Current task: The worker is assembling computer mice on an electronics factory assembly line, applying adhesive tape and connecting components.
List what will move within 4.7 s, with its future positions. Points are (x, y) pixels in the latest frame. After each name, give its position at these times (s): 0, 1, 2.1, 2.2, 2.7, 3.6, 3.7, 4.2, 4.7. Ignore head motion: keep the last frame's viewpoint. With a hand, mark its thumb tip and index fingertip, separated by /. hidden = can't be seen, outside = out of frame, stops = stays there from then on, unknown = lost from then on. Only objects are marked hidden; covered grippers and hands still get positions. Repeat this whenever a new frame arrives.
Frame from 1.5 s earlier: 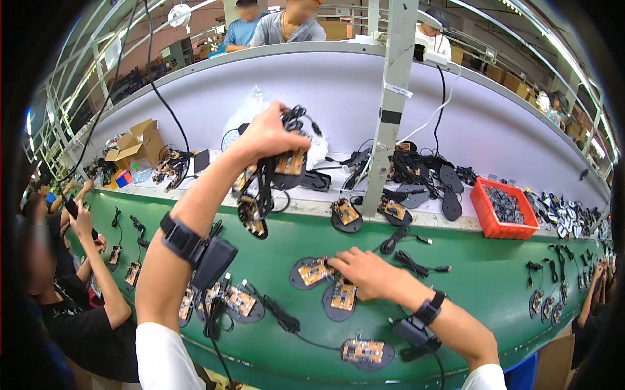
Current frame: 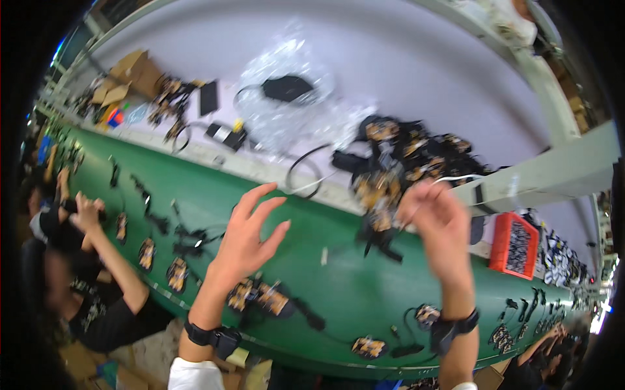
wired mouse base with circuit board and black pad: (369, 347) (369, 347) (369, 347) (369, 347) (369, 347) (439, 309) (428, 303) (464, 297) (464, 297)
wired mouse base with circuit board: (273, 300) (289, 290) (306, 304) (306, 304) (305, 328) hidden hidden hidden hidden
wired mouse base with circuit board: (241, 293) (252, 269) (275, 299) (275, 299) (298, 316) hidden hidden hidden hidden
wired mouse base with circuit board: (429, 226) (429, 226) (429, 226) (429, 226) (429, 226) (429, 226) (429, 226) (429, 226) (438, 193)
left hand: (287, 232)/(286, 207) (270, 295)/(241, 258) (289, 302)/(273, 282) (290, 303)/(276, 287) (309, 329)/(305, 312) (331, 128)/(324, 124) (331, 189)/(328, 173) (348, 267)/(356, 252) (418, 239)/(423, 213)
right hand: (408, 207)/(411, 195) (304, 299)/(304, 275) (333, 271)/(343, 253) (325, 283)/(336, 263) (309, 317)/(312, 307) (407, 311)/(426, 306) (393, 307)/(407, 298) (487, 258)/(497, 255) (451, 240)/(467, 228)

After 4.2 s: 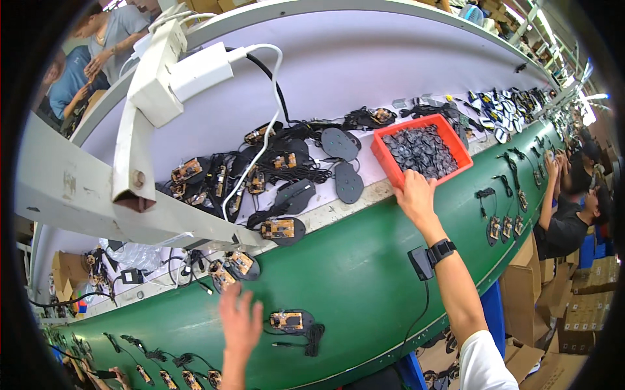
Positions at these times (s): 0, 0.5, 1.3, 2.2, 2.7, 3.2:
red plastic bin of scroll wheels: (421, 151) (408, 173) (408, 173) (408, 173) (392, 185) (320, 192)
wired mouse base with circuit board: (281, 230) (265, 200) hidden hidden hidden hidden
black oval mouse base: (348, 182) (340, 178) (335, 162) hidden hidden hidden
tangled bunch of mouse bases and cables: (290, 177) (290, 177) (279, 160) (243, 151) stops
left hand: (259, 309)/(251, 295) (303, 239)/(289, 215) (293, 234)/(279, 211) (206, 265)/(201, 249) (218, 261)/(211, 243) (220, 263)/(209, 249)
right hand: (396, 191)/(405, 179) (331, 215)/(338, 191) (270, 189)/(289, 163) (268, 222)/(256, 212) (357, 226)/(356, 214) (254, 222)/(258, 215)

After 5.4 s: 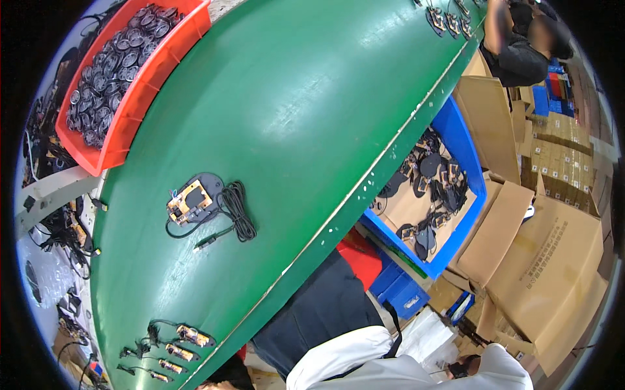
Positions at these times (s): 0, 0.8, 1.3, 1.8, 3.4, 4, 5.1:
red plastic stool: (359, 258) (359, 258) hidden hidden hidden (287, 261) (296, 286)
left hand: (279, 360)/(284, 360) (326, 328)/(326, 329) (301, 291)/(299, 287) (267, 296)/(257, 295) (305, 267)/(308, 259) (290, 254)/(294, 251) (285, 311)/(276, 313)
right hand: (422, 357)/(424, 363) (409, 268)/(412, 263) (365, 233)/(358, 227) (288, 265)/(276, 262) (300, 185)/(301, 177) (301, 163)/(301, 161) (270, 314)/(257, 314)

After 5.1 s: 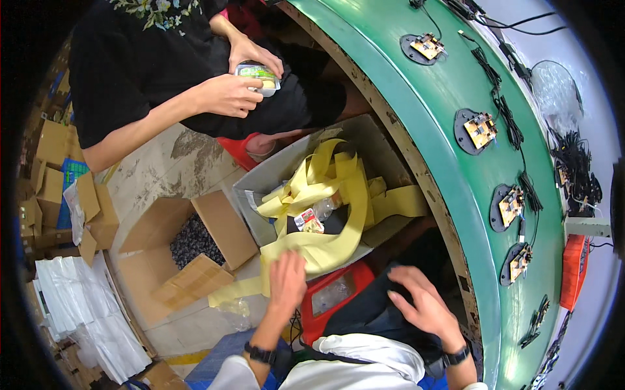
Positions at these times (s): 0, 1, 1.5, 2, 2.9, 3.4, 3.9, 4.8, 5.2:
wired mouse base with circuit board and black pad: (540, 314) (540, 314) (540, 314) (540, 314) (533, 314) (518, 303) (527, 288) (574, 319) (574, 319)
wired mouse base with circuit board: (507, 207) (507, 207) (507, 207) (507, 207) (507, 207) (519, 225) (520, 186) stops
yellow backing strip with black adhesive pads: (312, 252) (389, 295) (401, 250) (294, 286) outside (494, 283) (532, 292) (536, 333) (538, 325)
left hand: (301, 274)/(303, 261) (410, 315)/(408, 277) (271, 299)/(275, 308) (271, 291)/(271, 282) outside/(497, 389) (491, 260)/(497, 241) (508, 281)/(526, 257) (519, 331)/(527, 316) (535, 318)/(529, 309)
right hand: (392, 299)/(392, 276) (368, 323)/(364, 306) (381, 245)/(369, 257) (363, 270)/(360, 256) (523, 322)/(540, 314) (508, 303)/(527, 291) (517, 284)/(529, 281) (522, 338)/(539, 320) (527, 330)/(539, 318)

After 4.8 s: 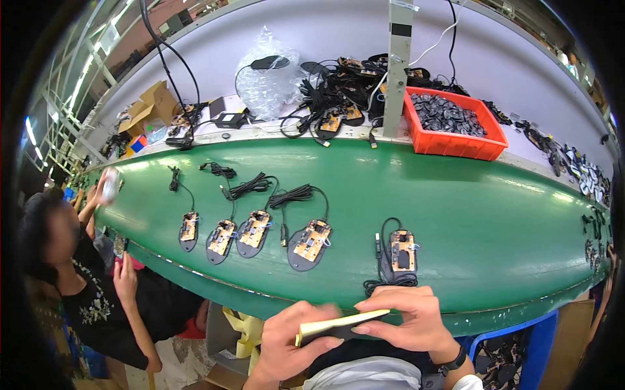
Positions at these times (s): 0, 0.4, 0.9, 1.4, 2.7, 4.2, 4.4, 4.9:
yellow backing strip with black adhesive pads: (340, 327) (320, 324) (324, 311) (331, 308) (310, 313) (349, 343) (352, 347) (352, 357)
small black adhesive pad: hidden hidden hidden hidden (360, 314) (374, 299) (367, 305) (355, 319)
left hand: (332, 334)/(321, 318) (318, 318)/(314, 314) (331, 293)/(325, 300) (335, 286)/(334, 292) (310, 317)/(305, 296) (345, 345)/(358, 342) (344, 348)/(357, 348) (343, 365)/(351, 359)
right hand: (354, 332)/(352, 304) (350, 322)/(348, 303) (352, 302)/(356, 282) (357, 299)/(358, 288) (372, 298)/(377, 293) (366, 318)/(370, 283) (359, 324)/(364, 290) (354, 329)/(352, 309)

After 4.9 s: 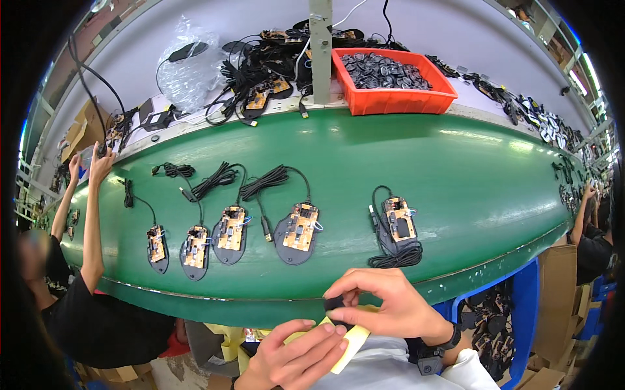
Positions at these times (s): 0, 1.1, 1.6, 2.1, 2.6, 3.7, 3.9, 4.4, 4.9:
wired mouse base with circuit board and black pad: (399, 220) (407, 221) (385, 236) stops
wired mouse base with circuit board: (297, 232) (297, 232) (297, 232) (297, 232) (297, 232) (297, 232) (297, 232) (297, 201) (300, 211)
yellow backing strip with black adhesive pads: (342, 341) (373, 324) (333, 323) (329, 315) (331, 304) (371, 298) (373, 302) (307, 291) (391, 312)
small black adhesive pad: (334, 303) (419, 213) (359, 299) (341, 326) (339, 322) hidden hidden (387, 202) (389, 204)
mouse scroll wheel: hidden hidden hidden hidden hidden hidden (397, 87) (389, 224) (393, 231)
left hand: (335, 351)/(341, 343) (352, 345)/(360, 334) (322, 347)/(325, 339) (314, 325)/(315, 318) (320, 320)/(322, 319) (368, 299)/(367, 291) (369, 294)/(366, 286) (315, 278)/(306, 270) (382, 311)/(386, 299)
right hand: (336, 314)/(328, 295) (410, 236)/(421, 206) (357, 303)/(354, 283) (339, 334)/(334, 317) (345, 326)/(339, 309) (401, 94)/(410, 61) (398, 89)/(407, 62) (395, 236)/(389, 189) (405, 240)/(389, 197)

